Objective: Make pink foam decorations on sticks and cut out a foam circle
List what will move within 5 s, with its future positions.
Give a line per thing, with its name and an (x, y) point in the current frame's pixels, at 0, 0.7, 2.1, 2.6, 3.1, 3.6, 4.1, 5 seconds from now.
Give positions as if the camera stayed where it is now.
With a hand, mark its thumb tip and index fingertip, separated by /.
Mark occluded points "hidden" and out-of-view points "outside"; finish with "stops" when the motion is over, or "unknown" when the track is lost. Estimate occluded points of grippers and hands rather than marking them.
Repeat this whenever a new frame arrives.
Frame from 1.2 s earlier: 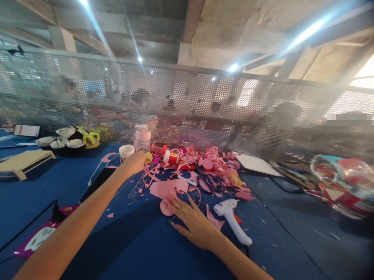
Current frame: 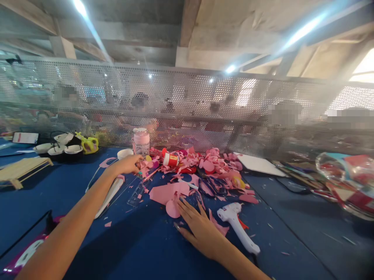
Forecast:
left hand: (137, 172)/(144, 161) (159, 170)/(162, 168) (146, 152)/(147, 157) (155, 158)/(154, 162) (154, 156)/(154, 161) (157, 154)/(155, 158) (160, 160)/(157, 164) (181, 209)/(183, 219)
right hand: (180, 227)/(174, 201) (180, 227)/(175, 203) (181, 227)/(175, 204) (181, 228)/(176, 204) (181, 228)/(176, 204) (180, 229)/(176, 206) (182, 219)/(181, 198) (208, 197)/(204, 198)

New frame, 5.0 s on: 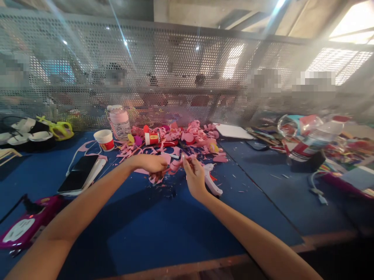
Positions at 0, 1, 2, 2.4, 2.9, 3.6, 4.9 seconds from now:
small teal craft tool: hidden (164, 179) (177, 153) (182, 174) hidden hidden hidden
left hand: (161, 173)/(163, 180) (163, 177)/(171, 175) (180, 155)/(177, 161) (179, 169)/(171, 175) (173, 177)/(166, 178) (168, 178)/(166, 181) (135, 147)/(131, 151)

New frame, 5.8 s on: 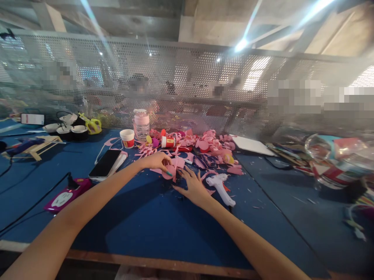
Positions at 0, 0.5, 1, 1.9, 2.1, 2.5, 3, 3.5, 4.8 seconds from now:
pink foam circle: (168, 173) (181, 163) (186, 170) (185, 177) (185, 177) (184, 175) (182, 174) (182, 174) (183, 170)
small teal craft tool: (168, 173) (177, 161) (185, 171) (186, 170) (186, 169) (186, 169) (182, 164) (182, 162) hidden
left hand: (168, 173)/(170, 168) (177, 161)/(178, 160) (177, 172)/(182, 172) (184, 175)/(182, 175) (185, 175)/(181, 176) (184, 172)/(181, 174) (180, 165)/(177, 170) (181, 163)/(177, 169) (162, 157)/(167, 161)
right hand: (175, 185)/(176, 171) (184, 175)/(183, 166) (192, 166)/(191, 173) (191, 169)/(184, 176) (190, 168)/(185, 180) (188, 169)/(186, 179) (187, 170)/(187, 180) (187, 170)/(187, 181) (184, 170)/(187, 180)

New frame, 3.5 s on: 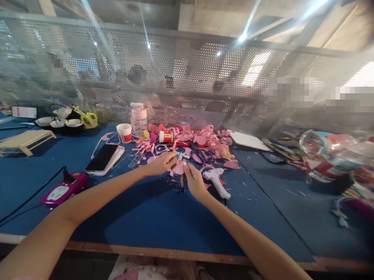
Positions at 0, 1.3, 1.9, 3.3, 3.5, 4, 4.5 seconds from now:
pink foam circle: (179, 168) (180, 164) (183, 162) (204, 179) (207, 180) hidden hidden
pink foam sheet: (159, 160) (159, 160) (160, 156) (148, 133) (152, 143) (166, 190) (163, 170)
small teal craft tool: (179, 156) hidden hidden (153, 119) (160, 142) (176, 185) hidden
left hand: (178, 158)/(175, 163) (160, 152)/(165, 155) (164, 162)/(165, 151) (154, 126)/(163, 125) (162, 140)/(166, 130) (173, 184)/(178, 183) (171, 172)/(177, 159)
right hand: (184, 164)/(184, 174) (181, 164)/(184, 173) (181, 164)/(181, 167) (206, 182)/(205, 181) (211, 181)/(210, 181) (188, 160)/(189, 162) (179, 147)/(177, 144)

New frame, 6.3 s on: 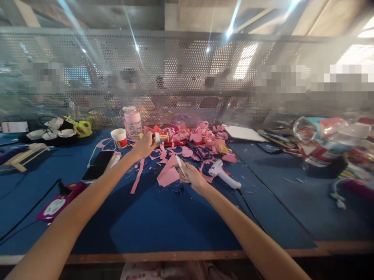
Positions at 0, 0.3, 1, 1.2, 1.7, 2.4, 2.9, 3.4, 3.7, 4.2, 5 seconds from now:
red and white paper cup: (162, 137) (162, 137) (165, 131) (166, 135) (168, 163) (168, 168) stops
white marker pen: (181, 165) (181, 166) (188, 161) (187, 162) (189, 161) (190, 163) (195, 162) (210, 151) (205, 164) (181, 188) (174, 192)
small teal craft tool: hidden hidden hidden (164, 144) (170, 153) (178, 166) (180, 164) (182, 165) (182, 165) (181, 164) hidden
left hand: (159, 141)/(155, 139) (166, 142)/(161, 132) (163, 139)/(158, 125) (161, 142)/(157, 127) (166, 169)/(166, 154) (175, 166)/(170, 153) (177, 165)/(172, 161) (179, 164)/(170, 160) (180, 164)/(170, 161) (181, 164)/(172, 161) (183, 163)/(174, 160)
right hand: (179, 161)/(176, 167) (178, 164)/(177, 166) (184, 160)/(183, 160) (184, 160)/(183, 161) (186, 157)/(185, 161) (187, 157)/(187, 160) (192, 155)/(196, 152) (224, 148)/(205, 152) (207, 153)/(195, 163) (170, 181)/(176, 190) (165, 181)/(169, 189)

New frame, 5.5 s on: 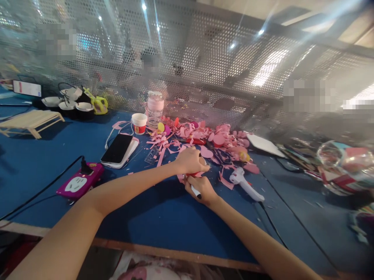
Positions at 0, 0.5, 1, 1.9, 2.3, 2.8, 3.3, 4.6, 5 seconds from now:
white marker pen: (195, 191) (195, 193) (205, 196) (216, 189) (216, 189) (215, 192) (219, 185) (214, 170) (214, 172)
right hand: (188, 180)/(189, 188) (188, 180)/(188, 188) (194, 183)/(194, 190) (203, 180)/(208, 188) (203, 179)/(210, 187) (200, 182)/(206, 191) (203, 177)/(210, 187) (209, 164)/(208, 172) (207, 167)/(207, 173)

